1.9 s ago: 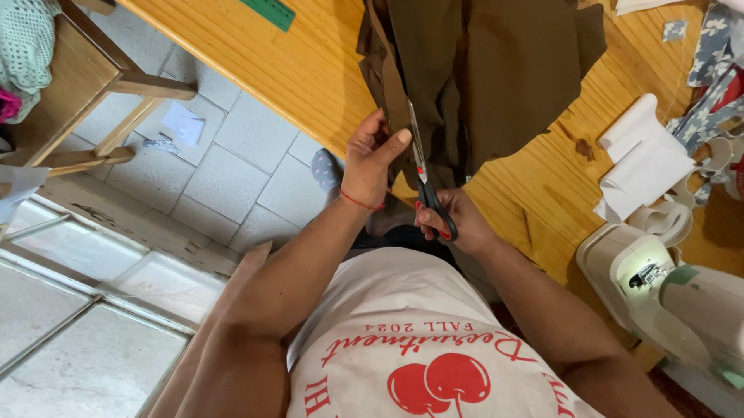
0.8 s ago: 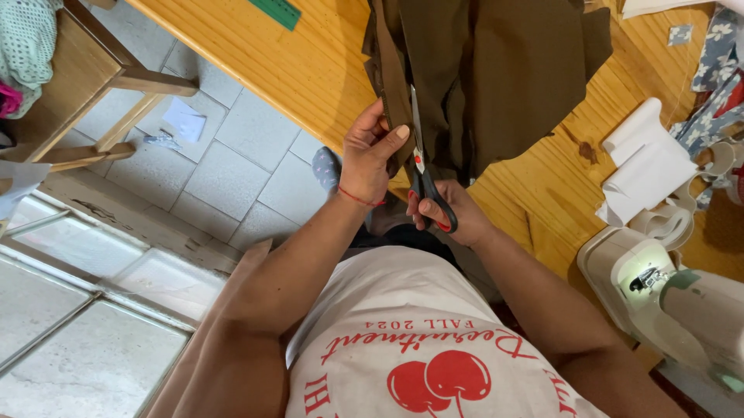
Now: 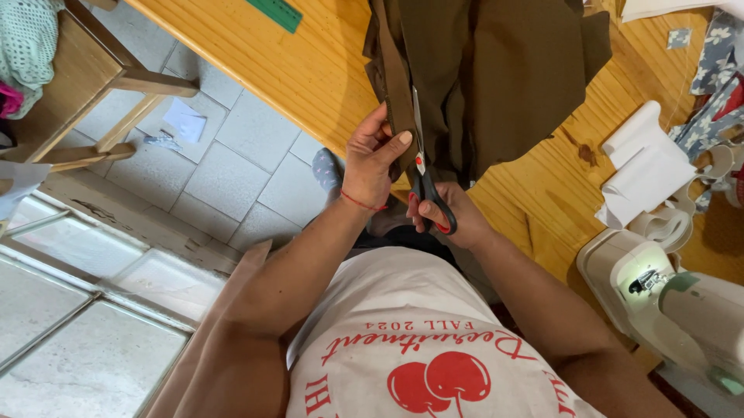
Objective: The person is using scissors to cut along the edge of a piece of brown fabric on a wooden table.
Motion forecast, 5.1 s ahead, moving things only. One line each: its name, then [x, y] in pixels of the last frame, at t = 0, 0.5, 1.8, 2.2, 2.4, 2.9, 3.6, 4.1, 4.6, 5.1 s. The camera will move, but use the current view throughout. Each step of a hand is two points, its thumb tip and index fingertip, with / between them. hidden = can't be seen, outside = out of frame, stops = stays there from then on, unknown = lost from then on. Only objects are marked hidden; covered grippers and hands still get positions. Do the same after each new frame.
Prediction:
left hand: [409, 132]/[392, 99] [412, 137]/[395, 105] [408, 112]/[395, 85] [409, 110]/[387, 75] [411, 109]/[386, 71] [412, 113]/[386, 76] [415, 124]/[389, 89] stops
right hand: [413, 201]/[411, 214] [420, 190]/[408, 202] [414, 194]/[415, 205] [411, 201]/[415, 212] [411, 202]/[416, 213] [408, 201]/[418, 214] [419, 187]/[413, 199] [417, 188]/[412, 200] [413, 188]/[418, 202] [412, 190]/[422, 205]

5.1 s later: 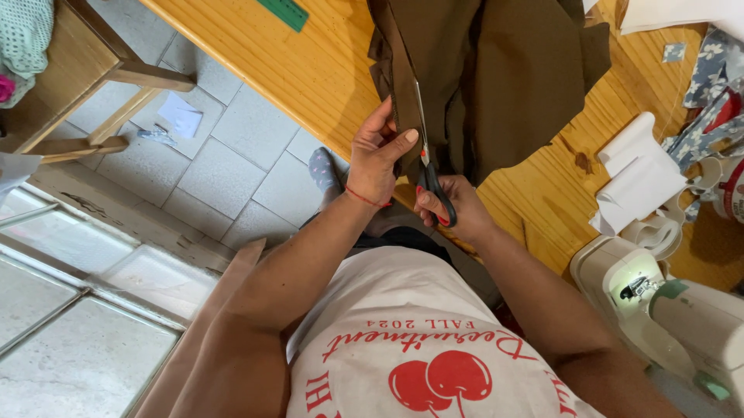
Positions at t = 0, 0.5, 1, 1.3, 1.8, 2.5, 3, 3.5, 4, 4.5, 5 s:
black and red handled scissors: [423, 154] [425, 165] [416, 151] [414, 143] [415, 147] [416, 145] [419, 136] [414, 146] stops
left hand: [416, 129]/[395, 93] [407, 102]/[397, 67] [397, 112]/[375, 75] [397, 111]/[376, 71] [400, 116]/[376, 76] [403, 123]/[378, 81] [407, 127]/[378, 87] [397, 95]/[396, 77] [396, 102]/[388, 80] [397, 103]/[386, 76] [395, 112]/[370, 76]
right hand: [413, 193]/[423, 208] [419, 207]/[424, 222] [427, 197]/[411, 206] [424, 190]/[410, 198] [415, 192]/[410, 205] [418, 191]/[410, 201] [415, 178]/[413, 190] [413, 189]/[415, 202] [416, 191]/[412, 200] [413, 191]/[415, 204] [411, 192]/[415, 205]

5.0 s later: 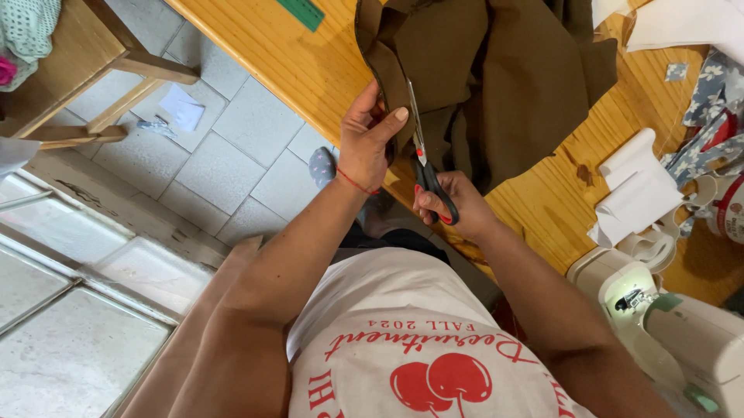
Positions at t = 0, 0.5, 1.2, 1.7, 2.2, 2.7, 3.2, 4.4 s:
black and red handled scissors: [420, 153] [420, 139] [417, 148] [410, 157] [410, 157] [409, 158] [401, 143] [400, 143]
left hand: [404, 116]/[381, 79] [413, 122]/[387, 80] [397, 109]/[385, 81] [366, 73]/[351, 104] [357, 66]/[354, 99] [354, 68]/[350, 102] [355, 72]/[353, 108] [354, 76]/[353, 110]
right hand: [417, 195]/[420, 208] [418, 183]/[416, 193] [411, 191]/[420, 199] [411, 200]/[417, 210] [410, 199]/[415, 211] [409, 200]/[415, 212] [407, 189]/[406, 200] [401, 186]/[410, 199]

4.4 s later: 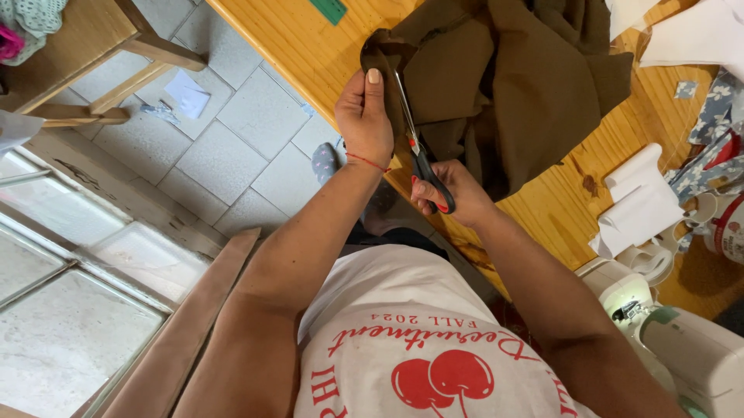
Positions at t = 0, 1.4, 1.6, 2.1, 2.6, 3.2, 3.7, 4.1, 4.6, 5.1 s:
black and red handled scissors: [412, 143] [411, 131] [411, 131] [403, 148] [402, 159] [388, 146] [381, 136] [380, 137] [383, 139] [384, 142]
left hand: [372, 73]/[369, 106] [374, 76]/[369, 111] [373, 77]/[369, 111] [372, 46]/[373, 62] [349, 43]/[346, 80] [335, 53]/[335, 91] [336, 56]/[342, 77] [335, 56]/[341, 79] [336, 57]/[341, 83] [337, 59]/[342, 86]
right hand: [410, 186]/[418, 199] [406, 174]/[412, 189] [405, 174]/[412, 190] [401, 190]/[416, 198] [408, 205]/[412, 211] [394, 192]/[398, 199] [383, 183]/[386, 193] [383, 183]/[389, 190] [383, 184]/[391, 194] [381, 185]/[394, 194]

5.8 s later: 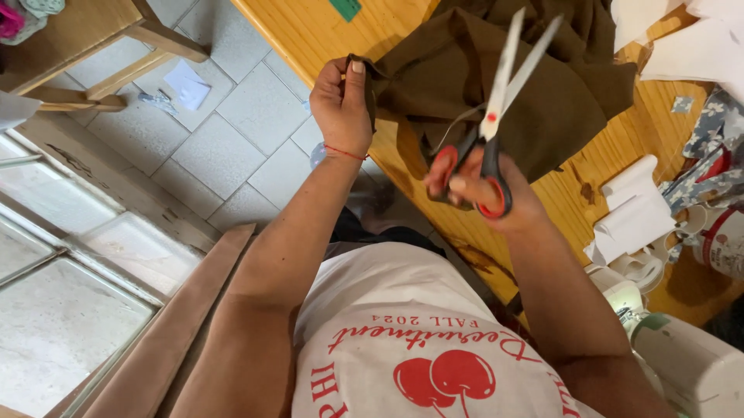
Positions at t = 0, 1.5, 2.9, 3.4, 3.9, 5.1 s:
black and red handled scissors: [492, 118] [426, 189] [427, 171] [439, 177] [440, 188] [456, 195]
brown fabric: [502, 91] [499, 101] [510, 104] [517, 109] [531, 116] [537, 114]
left hand: [354, 63]/[363, 73] [358, 96]/[365, 106] [404, 84]/[391, 101] [406, 82]/[401, 102] [440, 98]/[462, 53] [462, 126]/[446, 98]
right hand: [448, 185]/[443, 179] [434, 233]/[432, 235] [426, 220]/[427, 221] [437, 231]/[434, 222] [436, 240]/[438, 233] [453, 248]/[442, 241]

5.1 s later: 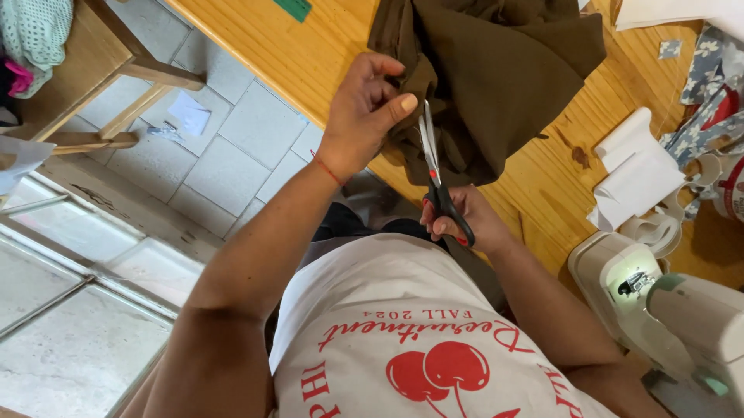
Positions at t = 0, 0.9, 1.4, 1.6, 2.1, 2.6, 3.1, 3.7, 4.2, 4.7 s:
black and red handled scissors: [432, 174] [466, 145] [426, 56] [473, 37] [560, 29] [585, 52] [548, 128] [518, 225] [522, 219] [522, 218]
brown fabric: [486, 77] [477, 82] [476, 77] [471, 77] [476, 70] [481, 70] [485, 87] [487, 102] stops
left hand: [416, 102]/[399, 77] [354, 108]/[348, 89] [368, 112]/[380, 78] [393, 109]/[373, 73] [436, 94]/[435, 88] [444, 107]/[458, 109] [461, 159]/[460, 147] [442, 150]/[449, 144] [448, 157]/[456, 149] [451, 159]/[458, 151]
right hand: [434, 226]/[427, 222] [424, 201]/[430, 191] [394, 116]/[404, 102] [416, 103]/[431, 97] [460, 83]/[477, 79] [474, 121]/[493, 106] [493, 201]/[491, 175] [565, 281]/[534, 288] [566, 275]/[545, 278] [568, 273]/[548, 278]

